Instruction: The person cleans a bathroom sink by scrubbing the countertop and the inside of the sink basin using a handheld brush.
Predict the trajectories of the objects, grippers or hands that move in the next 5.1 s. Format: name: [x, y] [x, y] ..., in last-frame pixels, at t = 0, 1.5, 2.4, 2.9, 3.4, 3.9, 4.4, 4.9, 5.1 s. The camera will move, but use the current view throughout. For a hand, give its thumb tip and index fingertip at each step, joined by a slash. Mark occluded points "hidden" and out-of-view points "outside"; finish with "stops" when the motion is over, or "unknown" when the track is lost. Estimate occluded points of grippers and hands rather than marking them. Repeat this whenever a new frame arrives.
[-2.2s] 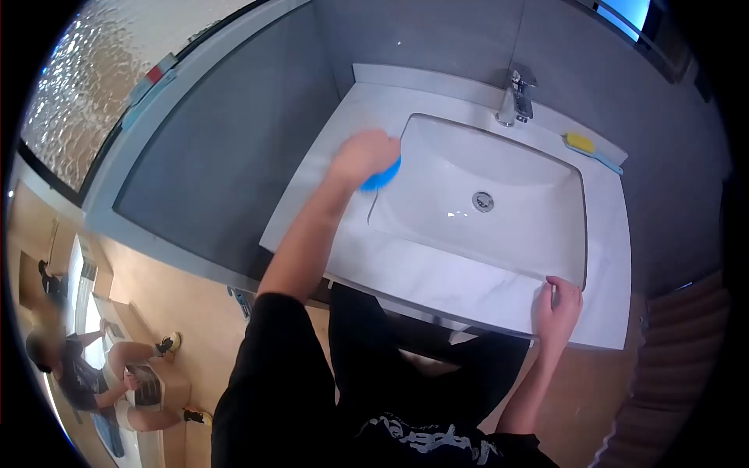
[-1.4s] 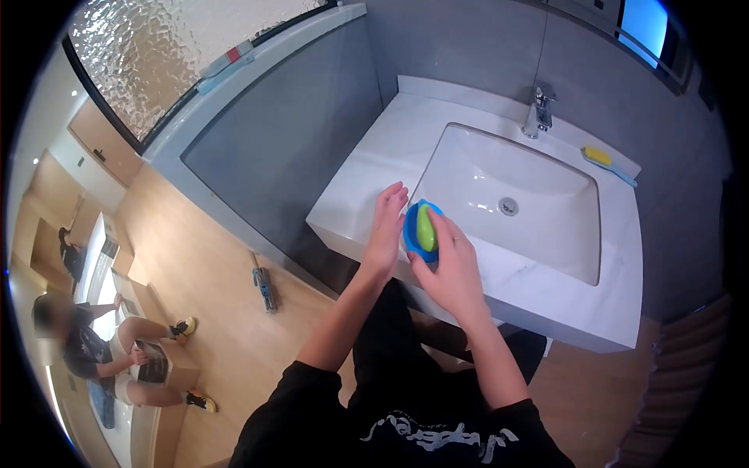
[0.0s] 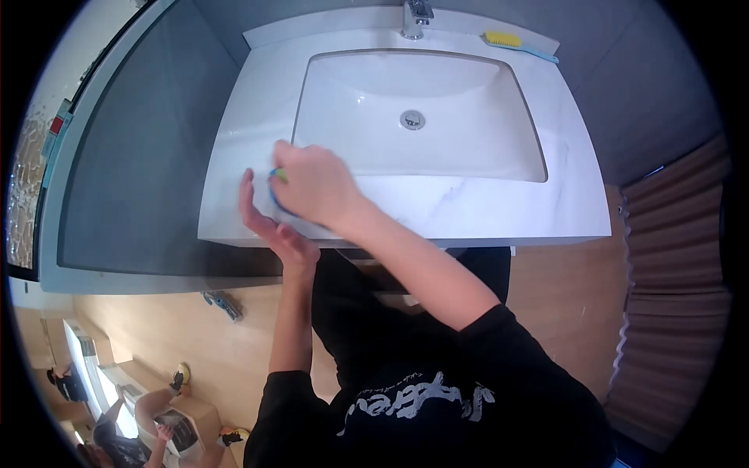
blue scrub brush with green handle: [281, 187] [530, 205] [561, 183] [423, 194] [575, 201] [461, 201] [579, 211] [495, 182] [486, 169]
left hand: [278, 225]/[248, 184] [373, 197]/[356, 172] [367, 197]/[356, 174] [366, 197]/[357, 173] [365, 193]/[358, 172] [375, 193]/[355, 172] [469, 206]/[449, 172] [462, 202]/[451, 177] [452, 204]/[451, 176]
right hand: [279, 176]/[285, 167] [535, 184]/[534, 177] [568, 156]/[566, 153] [424, 176]/[425, 167] [586, 178]/[583, 175] [460, 181]/[456, 169] [589, 192]/[587, 184] [496, 158]/[494, 148] [485, 145]/[484, 137]

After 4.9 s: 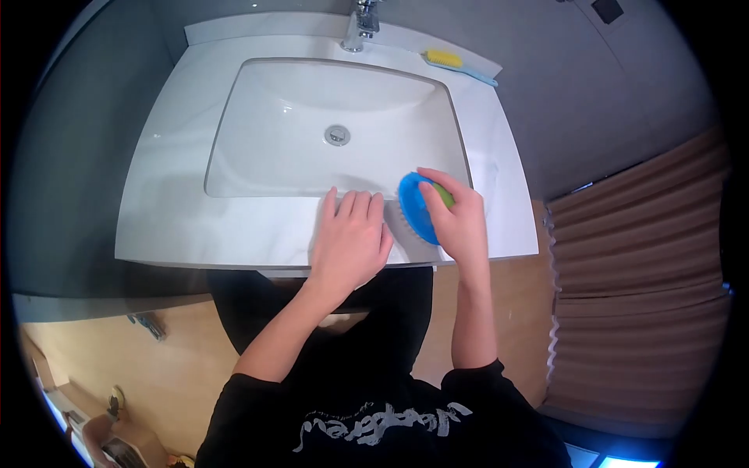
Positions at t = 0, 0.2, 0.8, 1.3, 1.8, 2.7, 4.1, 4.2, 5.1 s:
blue scrub brush with green handle: [421, 207] [412, 194] [483, 241] [492, 223] [498, 220] [534, 245] [529, 219] [532, 208] [493, 201]
right hand: [424, 184]/[422, 172] [413, 169]/[413, 160] [494, 222]/[491, 213] [500, 203]/[498, 194] [508, 200]/[504, 190] [548, 229]/[546, 222] [540, 201]/[537, 197] [544, 187]/[541, 182] [502, 178]/[498, 170]

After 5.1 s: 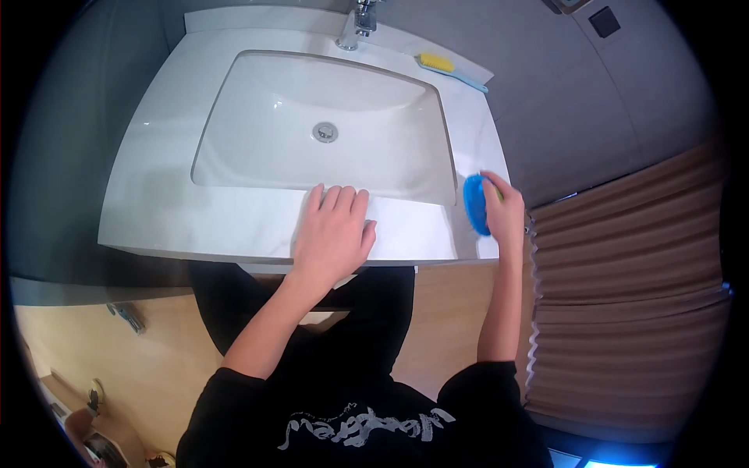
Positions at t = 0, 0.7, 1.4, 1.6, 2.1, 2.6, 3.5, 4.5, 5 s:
blue scrub brush with green handle: [477, 204] [465, 147] [458, 112] [456, 103] [483, 213] [482, 161] [470, 113] [494, 187] [486, 115]
left hand: [365, 225]/[360, 197] [367, 226]/[361, 197] [368, 224]/[360, 196] [369, 224]/[363, 197] [395, 230]/[389, 197] [430, 244]/[425, 211] [430, 240]/[426, 203] stops
right hand: [487, 181]/[484, 173] [474, 124]/[472, 121] unknown

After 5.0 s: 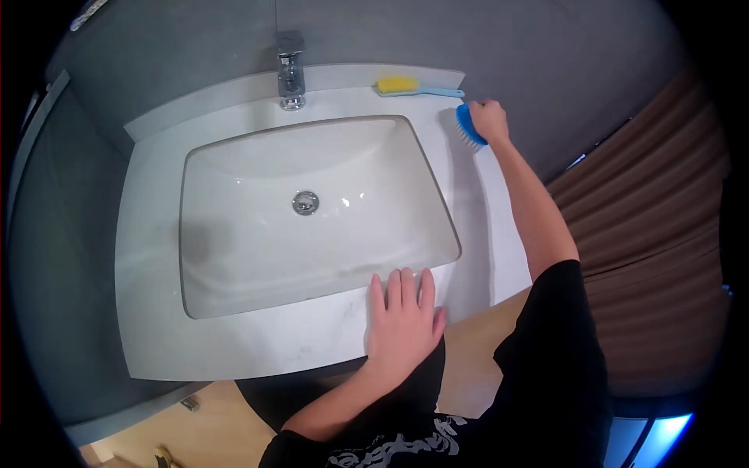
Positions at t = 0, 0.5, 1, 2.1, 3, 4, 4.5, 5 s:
blue scrub brush with green handle: [469, 125] [469, 114] [486, 140] [500, 227] [487, 260] [497, 254] [469, 250] [514, 236]
right hand: [470, 101]/[477, 104] [472, 91]/[478, 100] [493, 117]/[492, 127] [504, 208]/[510, 209] [490, 238]/[497, 242] [505, 231]/[508, 236] [473, 226]/[480, 232] [523, 211]/[525, 217]

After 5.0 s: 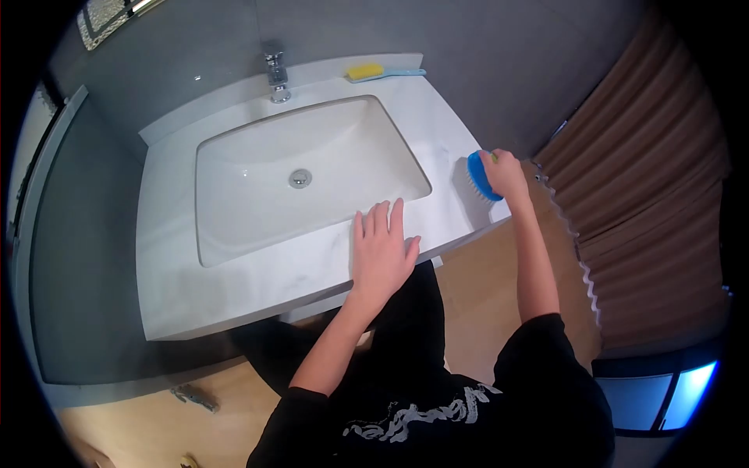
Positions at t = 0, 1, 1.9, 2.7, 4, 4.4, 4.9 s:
blue scrub brush with green handle: [482, 175] [358, 252] [312, 223] [279, 244] [235, 264] [240, 300] [213, 285]
left hand: [412, 238]/[395, 203] [268, 266]/[256, 250] [263, 266]/[255, 251] [254, 268]/[244, 252] [208, 295]/[202, 284] [232, 288]/[212, 276] [301, 252]/[288, 238]
right hand: [483, 149]/[490, 159] [351, 239]/[351, 224] [299, 202]/[301, 192] [265, 227]/[265, 215] [218, 250]/[221, 240] [225, 282]/[220, 270] [328, 221]/[330, 205]

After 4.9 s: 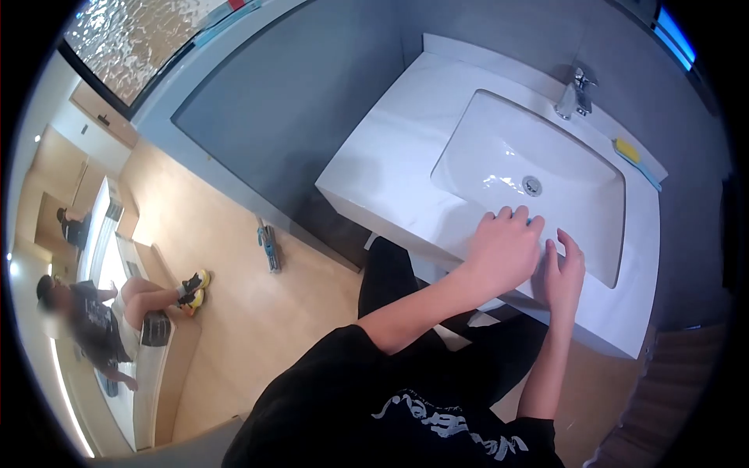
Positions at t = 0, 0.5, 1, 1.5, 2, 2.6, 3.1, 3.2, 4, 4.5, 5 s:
blue scrub brush with green handle: [442, 204] [424, 178] [395, 146] [447, 167] [432, 170] [442, 124] [433, 134] [416, 164] [417, 95] [382, 173] [397, 92]
left hand: [527, 247]/[527, 228] [414, 165]/[420, 155] [389, 132]/[385, 128] [442, 153]/[441, 143] [431, 152]/[430, 141] [445, 105]/[441, 99] [438, 117]/[435, 108] [417, 143]/[418, 132] [419, 79]/[411, 72] [383, 155]/[379, 144] [397, 78]/[388, 72]
right hand: [551, 242]/[557, 232] [546, 247]/[546, 246] stops

